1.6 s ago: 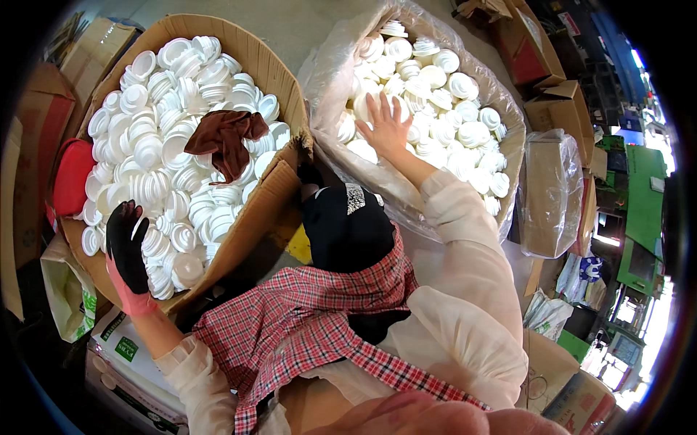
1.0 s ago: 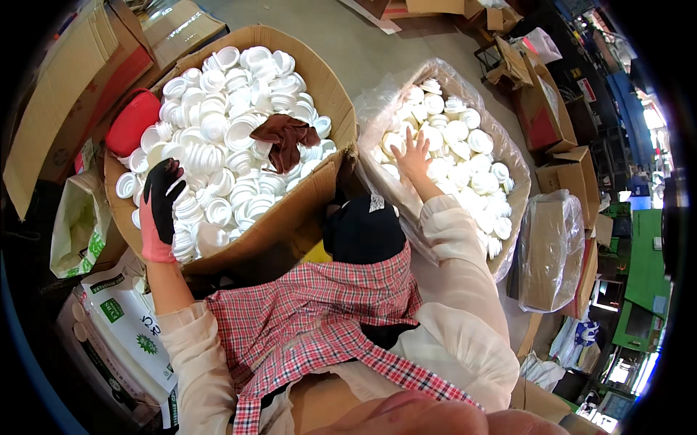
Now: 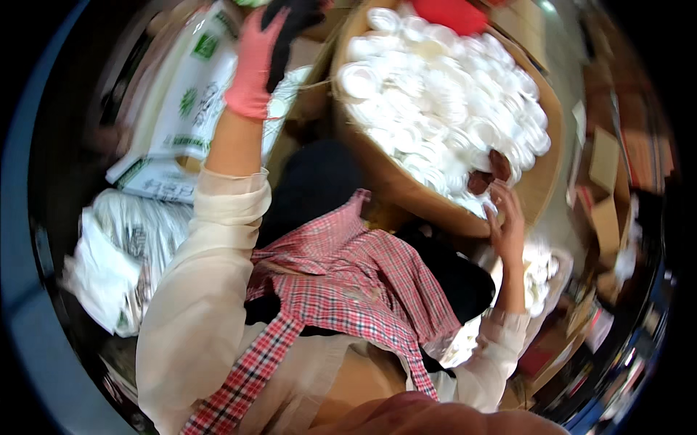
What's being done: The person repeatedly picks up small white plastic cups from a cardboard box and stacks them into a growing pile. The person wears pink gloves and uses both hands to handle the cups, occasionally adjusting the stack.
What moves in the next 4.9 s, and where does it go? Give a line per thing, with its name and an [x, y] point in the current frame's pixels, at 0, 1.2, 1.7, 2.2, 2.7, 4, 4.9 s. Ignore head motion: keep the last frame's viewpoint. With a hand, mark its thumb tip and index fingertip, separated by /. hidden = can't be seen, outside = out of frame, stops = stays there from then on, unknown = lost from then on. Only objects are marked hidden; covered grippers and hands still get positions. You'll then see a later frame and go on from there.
flat cream plastic lid: hidden [308, 78] [308, 78] [308, 78] [308, 78] [334, 73] hidden
left hand: [296, 20]/[295, 7] [320, 167]/[324, 160] [313, 178]/[314, 174] [260, 15]/[259, 1] [287, 113]/[270, 89] [332, 65]/[328, 60] [266, 44]/[255, 36]
right hand: [491, 210]/[497, 191] [423, 201]/[433, 187] [421, 199]/[432, 185] [417, 197]/[432, 187] [418, 212]/[434, 198] [422, 224]/[433, 207] [422, 215]/[436, 210]

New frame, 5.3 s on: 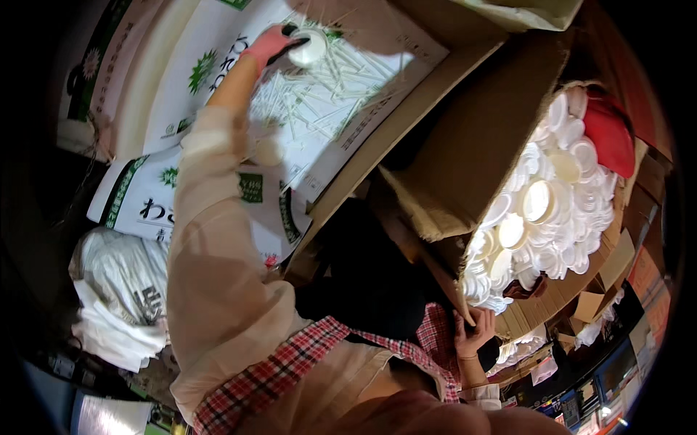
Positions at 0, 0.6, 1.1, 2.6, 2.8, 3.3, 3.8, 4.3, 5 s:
brown cloth: [526, 288] [526, 288] [526, 288] [526, 288] [518, 258] [529, 320] [547, 337] [534, 335] [524, 346]
flat cream plastic lid: hidden hidden hidden [548, 312] [543, 287] [544, 286] hidden hidden hidden
left hand: [300, 47]/[292, 38] [270, 159]/[266, 149] [390, 73]/outside [571, 313]/[574, 292] [578, 266]/[574, 274] [570, 268]/[563, 284] [555, 293]/[569, 270] [488, 241]/[512, 227] [531, 321]/[549, 311]
right hand: [460, 310]/[471, 311] [459, 306]/[470, 310] [457, 306]/[471, 306] [561, 276]/[571, 271] [532, 258]/[532, 261] [517, 328]/[531, 330] [552, 331]/[561, 331] [539, 333]/[550, 330] [536, 334]/[551, 341]

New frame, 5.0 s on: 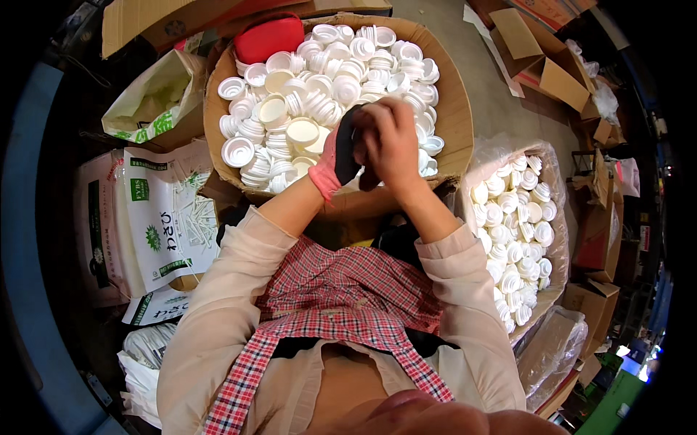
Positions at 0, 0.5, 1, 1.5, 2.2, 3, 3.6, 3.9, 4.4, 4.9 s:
brown cloth: [366, 150] [415, 134] [407, 145] [405, 141] [378, 156] [437, 131] [360, 153] [371, 156] [397, 145] [355, 137]
flat cream plastic lid: hidden hidden hidden [356, 118] [368, 146] hidden hidden hidden hidden hidden
left hand: [373, 137]/[372, 114] [359, 140]/[351, 126] [351, 173]/[344, 148] [365, 131]/[361, 125] [380, 149]/[381, 121] [382, 138]/[395, 127] [345, 106]/[371, 118] [349, 99]/[357, 84] [293, 130]/[276, 125] [317, 101]/[340, 90]
right hand: [369, 132]/[366, 112] [420, 129]/[421, 117] [412, 133]/[412, 120] [411, 130]/[409, 116] [387, 122]/[385, 108] [431, 138]/[433, 120] [360, 128]/[356, 114] [372, 129]/[377, 122] [399, 131]/[403, 122] [363, 136]/[360, 119]

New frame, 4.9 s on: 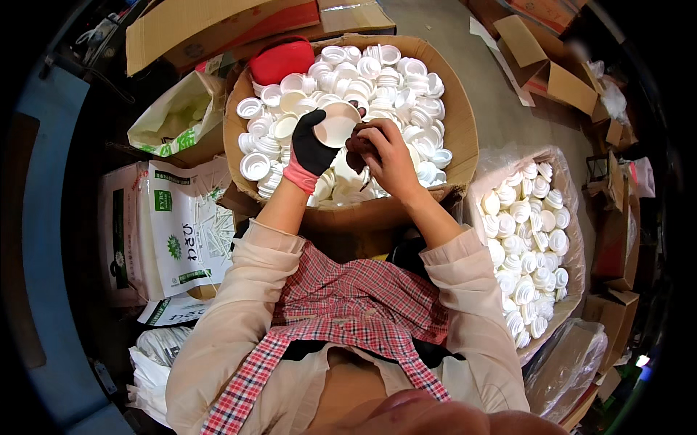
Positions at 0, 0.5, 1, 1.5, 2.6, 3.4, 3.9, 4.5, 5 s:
brown cloth: [358, 149] [341, 163] [396, 150] [387, 161] [405, 141] [362, 138] [384, 140] [398, 149] [347, 138]
flat cream plastic lid: [337, 124] [345, 112] [354, 100] hidden hidden hidden hidden hidden hidden
flat cream plastic lid: hidden hidden hidden hidden hidden [340, 131] [361, 133] hidden hidden
left hand: [324, 117]/[345, 106] [333, 125]/[352, 123] [331, 102]/[326, 86] [326, 169]/[325, 145] [322, 148]/[308, 140] [343, 137]/[342, 125] [342, 115]/[361, 111] [320, 150]/[315, 144] [320, 118]/[343, 112]
right hand: [367, 148]/[363, 132] [340, 148]/[333, 137] [399, 129]/[403, 123] [388, 142]/[393, 134] [406, 123]/[413, 118] [366, 150]/[365, 137] [397, 113]/[400, 106] [395, 131]/[399, 123] [348, 158]/[346, 148]

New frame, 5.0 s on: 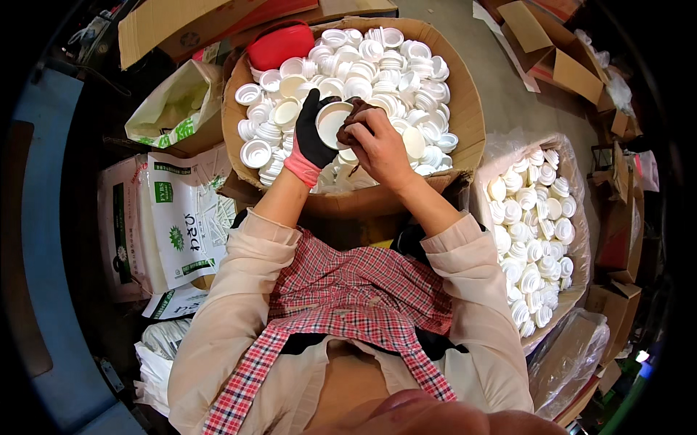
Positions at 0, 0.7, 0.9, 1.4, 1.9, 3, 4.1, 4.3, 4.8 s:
brown cloth: [353, 123] [405, 123] [394, 125] [341, 125] [365, 149] [335, 130] [438, 129] stops
flat cream plastic lid: hidden hidden hidden [329, 113] [343, 125] hidden hidden hidden hidden
flat cream plastic lid: hidden hidden hidden hidden hidden [327, 110] [286, 104] [281, 107] [290, 109]
white ribbed plastic cup: hidden hidden hidden hidden hidden hidden hidden [362, 82] [359, 114]
left hand: [324, 103]/[348, 96] [320, 98]/[304, 80] [287, 117]/[270, 96] [331, 109]/[346, 99] [353, 119]/[351, 101] [304, 88]/[339, 89] [241, 92]/[297, 75] [231, 95]/[285, 73] [258, 106]/[284, 78]
right hand: [354, 143]/[351, 133] [404, 108]/[409, 102] [389, 112]/[393, 104] [338, 143]/[336, 133] [373, 111]/[382, 103] [331, 148]/[331, 140] [362, 101]/[367, 79] [360, 90]/[364, 69] [384, 111]/[362, 88]

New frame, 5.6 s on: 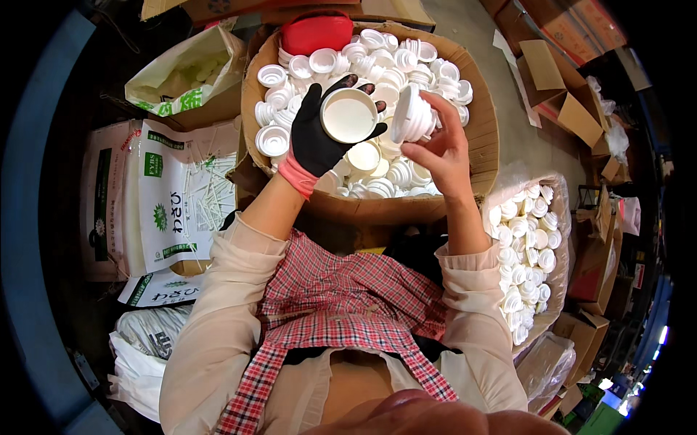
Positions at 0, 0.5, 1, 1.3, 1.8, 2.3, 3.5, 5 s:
flat cream plastic lid: [348, 115] [358, 123] [359, 122] [373, 129] [388, 129] [383, 118] hidden hidden
white ribbed plastic cup: [412, 115] [376, 128] [372, 126] [385, 134] [398, 137] [391, 126] hidden hidden
flat cream plastic lid: hidden hidden hidden hidden hidden hidden [393, 134] [355, 111]
left hand: [355, 121]/[361, 87] [382, 139]/[371, 93] [371, 133]/[374, 94] [389, 139]/[386, 97] [403, 153]/[400, 105] [387, 137]/[389, 109] [347, 109]/[356, 106] [345, 97]/[363, 98]
right hand: [404, 146]/[423, 95] [368, 153]/[390, 108] [365, 156]/[388, 109] [433, 102]/[385, 105] [435, 101]/[400, 117] [415, 106]/[392, 105] [399, 142]/[405, 134] [411, 174]/[396, 141]

